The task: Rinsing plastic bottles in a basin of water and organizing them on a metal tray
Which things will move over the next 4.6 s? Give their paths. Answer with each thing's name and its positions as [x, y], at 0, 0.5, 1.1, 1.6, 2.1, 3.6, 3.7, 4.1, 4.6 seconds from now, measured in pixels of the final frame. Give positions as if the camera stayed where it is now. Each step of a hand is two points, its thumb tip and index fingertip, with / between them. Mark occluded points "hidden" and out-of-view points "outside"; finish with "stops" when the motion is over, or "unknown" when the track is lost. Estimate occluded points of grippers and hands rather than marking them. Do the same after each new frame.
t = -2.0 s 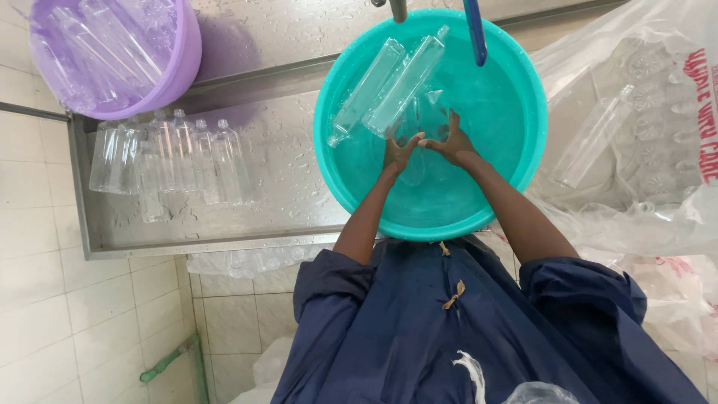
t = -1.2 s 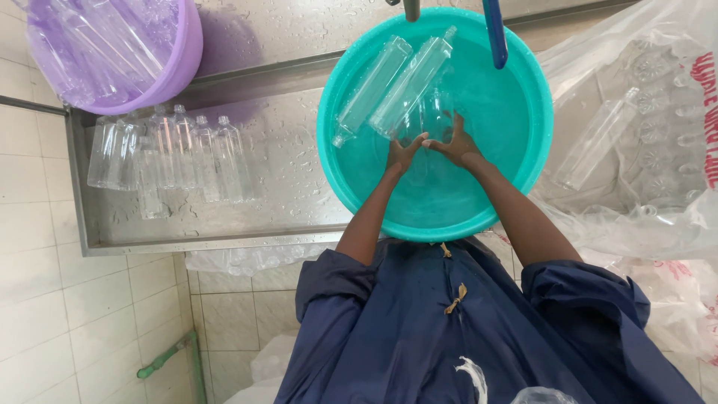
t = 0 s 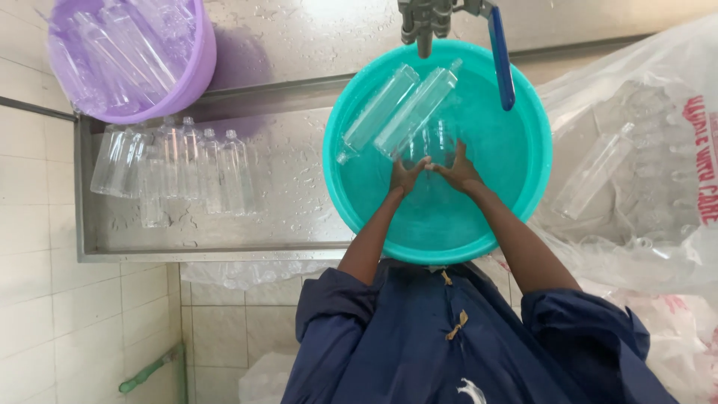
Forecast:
clear plastic bottle: [414, 155] [412, 156] [412, 157] [412, 156] [412, 160] [429, 169] [429, 171] [422, 181] [425, 221]
clear plastic bottle: [443, 150] [440, 148] [441, 146] [439, 144] [440, 150] [465, 169] [469, 170] [460, 185] [481, 226]
left hand: [432, 149]/[405, 143] [429, 149]/[404, 143] [426, 151]/[410, 155] [426, 154]/[409, 154] [428, 153]/[407, 154] [416, 169]/[430, 152] [410, 199]/[432, 154] [426, 171]/[418, 164] [416, 204]/[415, 194]
right hand: [425, 163]/[455, 133] [421, 162]/[454, 135] [420, 160]/[452, 135] [420, 161]/[450, 137] [419, 162]/[451, 138] [455, 151]/[460, 153] [474, 157]/[468, 157] [471, 177]/[457, 179] [499, 221]/[492, 208]

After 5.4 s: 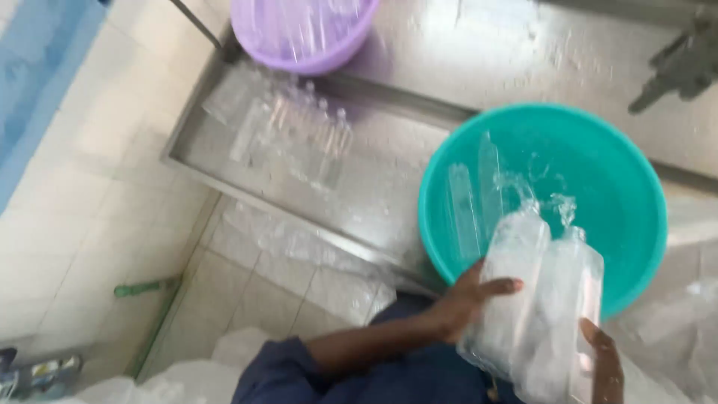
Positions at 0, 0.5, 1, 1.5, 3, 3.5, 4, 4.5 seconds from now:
clear plastic bottle: [505, 290] [517, 269] [498, 288] [489, 281] [483, 255] [472, 255] [460, 252] [468, 254]
clear plastic bottle: [562, 320] [576, 301] [557, 321] [535, 307] [559, 304] [573, 309] [593, 306] [523, 284]
left hand: [519, 284]/[520, 261] [540, 253]/[518, 230] [520, 276]/[524, 252] [501, 265]/[502, 267] [469, 228]/[511, 256] [456, 232]/[509, 261] [446, 234]/[502, 258] [459, 244]/[497, 262]
right hand: [587, 327]/[583, 319] [606, 311]/[600, 297] [584, 324]/[576, 313] [551, 299]/[542, 300] [586, 293]/[542, 278] [595, 306]/[536, 289] [614, 308]/[549, 273] [531, 287]/[580, 269]

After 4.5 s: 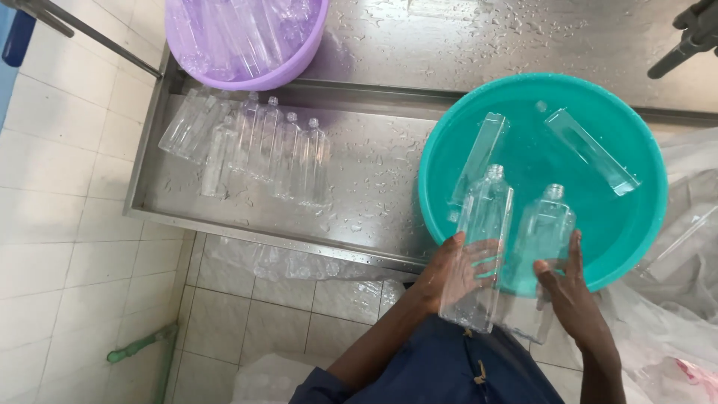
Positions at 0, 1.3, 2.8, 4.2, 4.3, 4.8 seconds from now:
clear plastic bottle: [478, 249] [363, 93] [329, 87] stops
clear plastic bottle: [536, 266] [387, 101] [351, 89] stops
clear plastic bottle: [478, 163] [478, 163] [510, 145] [502, 170] [503, 169] [505, 162]
clear plastic bottle: [590, 150] [590, 150] [596, 144] [528, 178] [531, 175] [532, 168]
left hand: [462, 235]/[499, 241] [395, 112]/[378, 97] [494, 169]/[483, 129] [510, 173]/[473, 160] stops
right hand: [540, 263]/[579, 232] [550, 260]/[542, 254] [576, 184]/[620, 142] [506, 183]/[540, 166] [508, 181]/[544, 162] [506, 182]/[547, 160]

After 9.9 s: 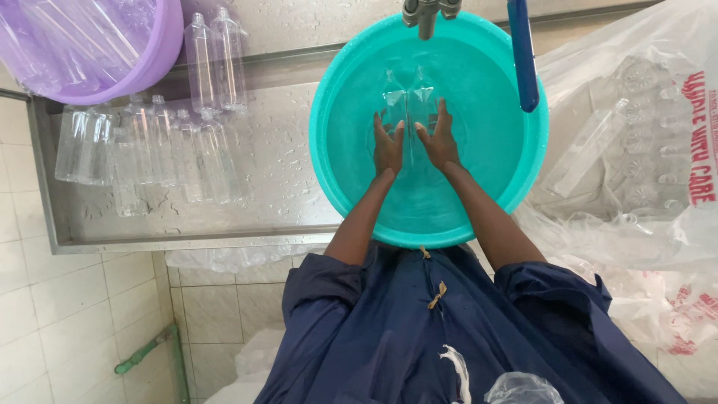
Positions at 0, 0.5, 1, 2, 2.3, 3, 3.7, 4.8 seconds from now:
clear plastic bottle: [395, 114] [393, 115] [394, 115] [391, 114] [390, 112] [391, 117] [406, 175] [398, 222]
clear plastic bottle: [424, 111] [422, 111] [423, 111] [421, 111] [420, 109] [423, 114] [441, 180] [447, 221]
left hand: [403, 120]/[374, 109] [401, 120]/[373, 109] [401, 118]/[373, 107] [398, 120]/[370, 110] [404, 123]/[370, 109] [407, 121]/[379, 113] [410, 152]/[387, 154] [400, 224]/[380, 185]
right hand: [414, 120]/[441, 94] [414, 122]/[441, 97] [415, 122]/[441, 97] [413, 121]/[440, 96] [410, 121]/[437, 95] [410, 119]/[437, 103] [440, 162]/[444, 152] [449, 220]/[452, 203]

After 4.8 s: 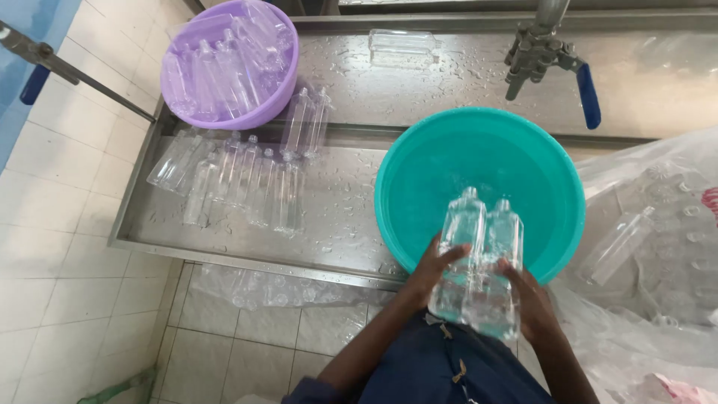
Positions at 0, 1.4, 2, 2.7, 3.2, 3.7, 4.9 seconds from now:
clear plastic bottle: [458, 256] [448, 248] [439, 255] [426, 241] [438, 233] [439, 224] [423, 192]
clear plastic bottle: [498, 269] [493, 264] [488, 269] [470, 252] [481, 250] [486, 242] [479, 211]
left hand: [467, 247]/[440, 228] [455, 234]/[464, 230] [446, 243]/[449, 242] [399, 274]/[434, 231] [440, 220]/[450, 225] [448, 202]/[464, 217] [413, 168]/[453, 189]
right hand: [504, 262]/[501, 258] [506, 257]/[503, 266] [504, 271]/[498, 283] [478, 241]/[465, 242] [489, 234]/[482, 246] [498, 228]/[482, 235] [499, 196]/[461, 193]

